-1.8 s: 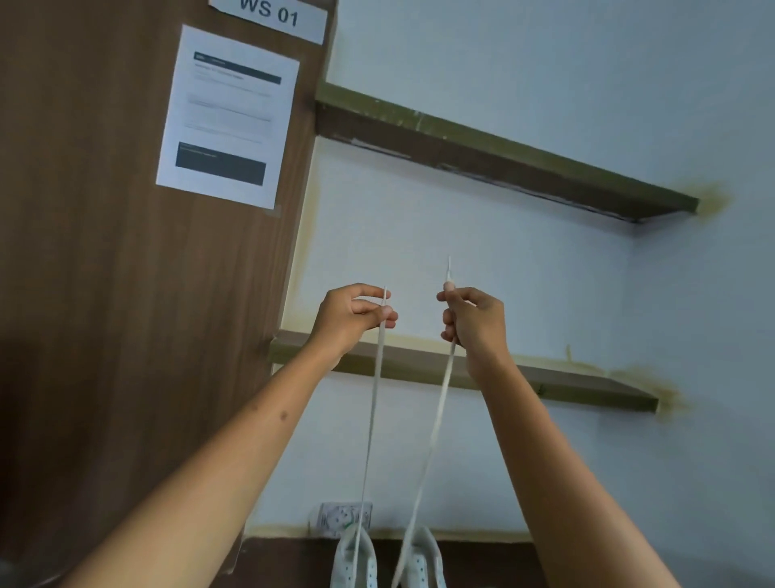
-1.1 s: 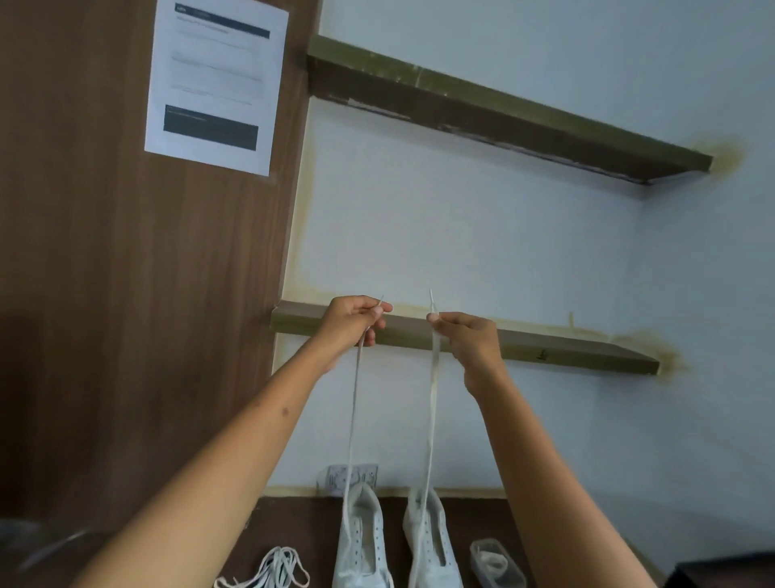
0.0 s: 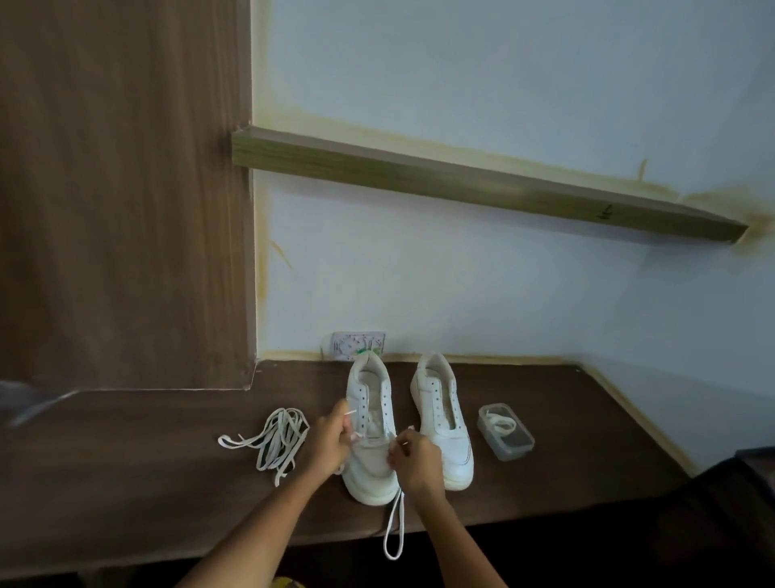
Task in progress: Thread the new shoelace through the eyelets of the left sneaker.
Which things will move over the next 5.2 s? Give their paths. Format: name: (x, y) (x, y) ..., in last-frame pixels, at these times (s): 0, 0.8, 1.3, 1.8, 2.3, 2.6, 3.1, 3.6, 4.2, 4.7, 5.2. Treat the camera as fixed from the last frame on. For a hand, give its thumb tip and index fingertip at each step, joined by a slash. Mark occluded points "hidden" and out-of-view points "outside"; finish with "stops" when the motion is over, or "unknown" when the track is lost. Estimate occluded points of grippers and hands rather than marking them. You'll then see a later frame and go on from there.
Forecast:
white shoelace: (397, 503) (401, 490) (355, 434) (356, 439) (360, 437) (352, 422) (353, 421) (351, 422) (353, 424) (358, 435) (373, 419)
white sneaker: (371, 430) (371, 430) (371, 430) (365, 416) (367, 426) stops
left hand: (355, 435)/(349, 426) (333, 406)/(342, 418) (344, 414)/(352, 408) (364, 429)/(360, 420) (364, 423)/(362, 423) (280, 385)/(273, 380) (285, 379)/(286, 380) (279, 377)/(276, 380) (316, 395)/(314, 397) (370, 440)/(364, 411) (343, 432)/(364, 403)
right hand: (393, 444)/(391, 454) (413, 428)/(405, 424) (380, 428)/(379, 424) (369, 427)/(371, 424) (367, 442)/(370, 425) (347, 490)/(357, 465) (347, 488)/(357, 466) (348, 487)/(359, 467) (346, 486)/(358, 469) (354, 455)/(351, 449) (421, 418)/(415, 433)

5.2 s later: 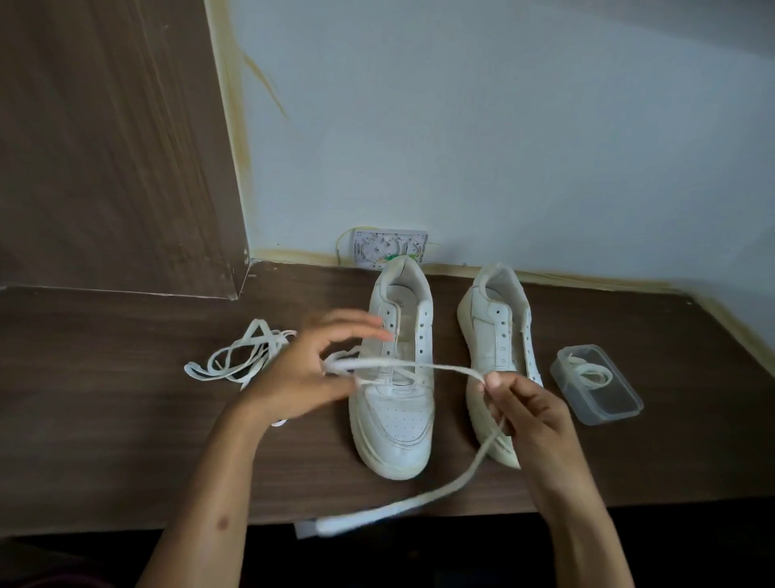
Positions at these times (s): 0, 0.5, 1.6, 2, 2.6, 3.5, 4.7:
white shoelace: (406, 365) (395, 354) (409, 379) (405, 380) (413, 383) (421, 366) (430, 366)
left hand: (357, 378)/(392, 339) (306, 296)/(313, 302) (425, 352)/(428, 343) (398, 373)/(404, 367) (427, 364)/(422, 358) (349, 350)/(405, 313) (397, 337)/(406, 320)
right hand: (487, 373)/(475, 396) (481, 393)/(474, 413) (435, 351)/(450, 340) (413, 365)/(423, 366) (432, 365)/(428, 361) (546, 355)/(544, 352) (515, 363)/(517, 358)

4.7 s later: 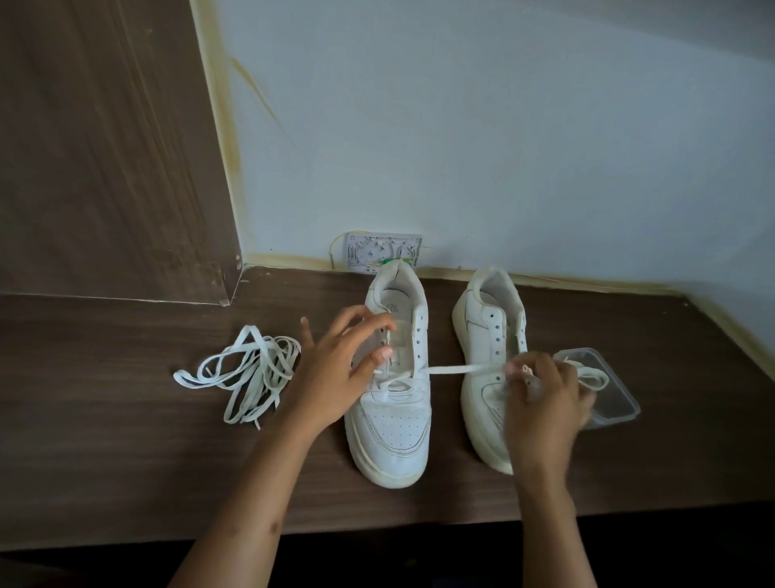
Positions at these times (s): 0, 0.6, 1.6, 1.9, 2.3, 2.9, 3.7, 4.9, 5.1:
white shoelace: (424, 371) (401, 381) (391, 367) (418, 379) (396, 355) (394, 360) (398, 387) (405, 379) (404, 367)
left hand: (390, 343)/(398, 325) (381, 399)/(355, 400) (311, 322)/(318, 334) (424, 382)/(430, 353) (321, 307)/(324, 310) (302, 310)/(298, 291) (400, 349)/(400, 352) (417, 359)/(415, 352) (351, 337)/(385, 304)
right hand: (510, 367)/(511, 362) (460, 377)/(457, 369) (465, 391)/(451, 409) (433, 379)/(414, 386) (458, 394)/(452, 405) (477, 374)/(466, 360) (406, 362)/(420, 364) (422, 355)/(420, 356) (502, 345)/(498, 343)

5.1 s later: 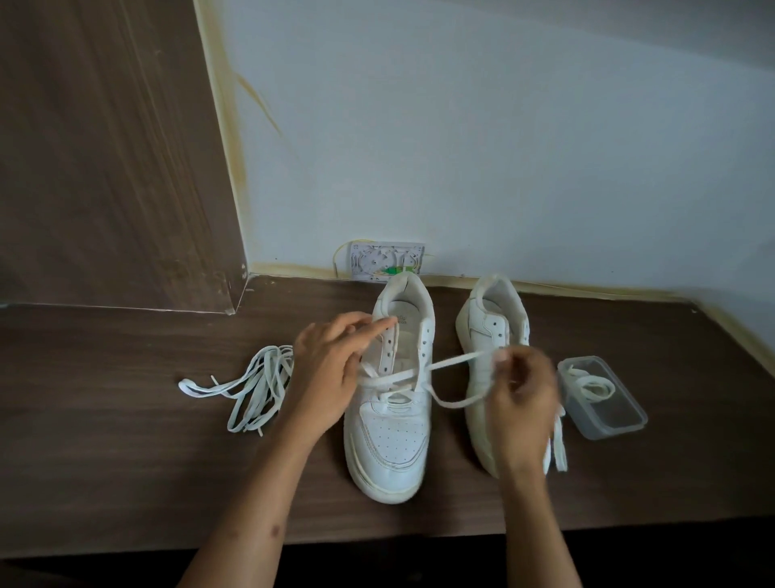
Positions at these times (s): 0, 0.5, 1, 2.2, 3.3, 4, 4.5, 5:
white shoelace: (406, 376) (396, 386) (398, 380) (408, 381) (421, 375) (424, 366) (403, 389) (400, 387)
left hand: (354, 346)/(387, 312) (344, 360)/(399, 322) (348, 356)/(396, 322) (356, 341)/(390, 322) (380, 326)/(386, 303) (372, 354)/(389, 350) (417, 373)/(424, 331) (360, 371)/(396, 346)
right hand: (504, 353)/(500, 352) (420, 372)/(423, 368) (430, 368)/(434, 363) (468, 376)/(465, 365) (545, 374)/(582, 364) (490, 379)/(488, 366) (415, 380)/(408, 360) (419, 372)/(415, 357)

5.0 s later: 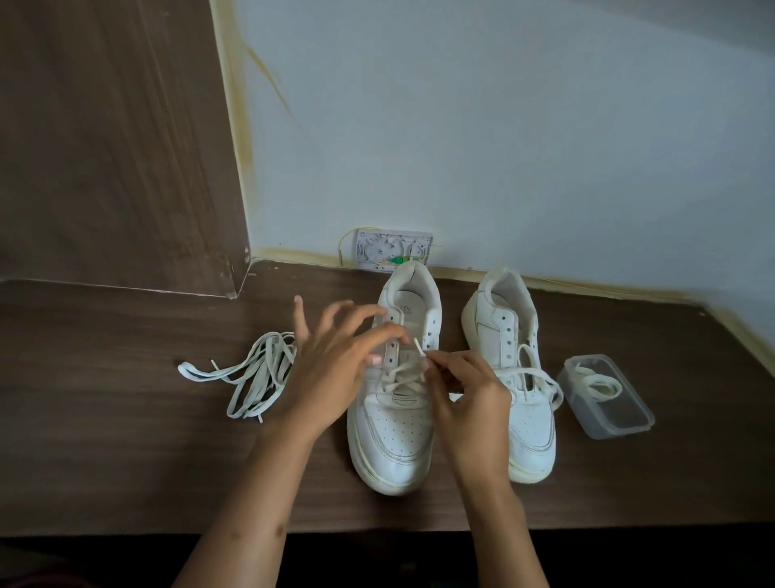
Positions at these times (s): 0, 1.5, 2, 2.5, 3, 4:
white shoelace: (406, 378) (386, 372) (408, 371) (412, 370) (404, 371) (396, 367)
left hand: (364, 360)/(403, 336) (374, 353)/(391, 335) (384, 353)/(380, 352) (401, 373)/(384, 363) (367, 327)/(359, 316) (319, 310)/(318, 315)
right hand: (426, 363)/(423, 349) (397, 355)/(394, 350) (392, 405)/(428, 412) (396, 404)/(432, 416) stops

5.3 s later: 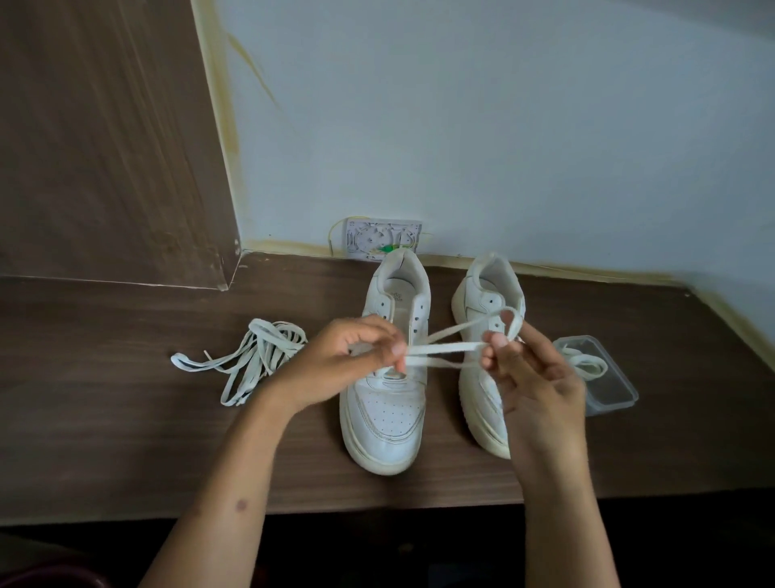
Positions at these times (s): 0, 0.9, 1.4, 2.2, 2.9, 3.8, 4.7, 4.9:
white shoelace: (424, 352) (397, 358) (402, 348) (396, 370) (389, 356) (391, 348) (387, 340) (391, 345)
left hand: (407, 352)/(407, 375) (399, 338)/(407, 338) (401, 336)/(409, 325) (410, 335)/(416, 300) (367, 329)/(384, 315) (365, 313)/(367, 312) (303, 284)/(295, 277) (392, 328)/(380, 328)
right hand: (498, 340)/(498, 315) (418, 360)/(410, 347) (415, 355)/(409, 339) (409, 355)/(406, 335) (408, 336)/(406, 325) (385, 384)/(425, 391) (387, 386)/(410, 386) (388, 387)/(407, 384)

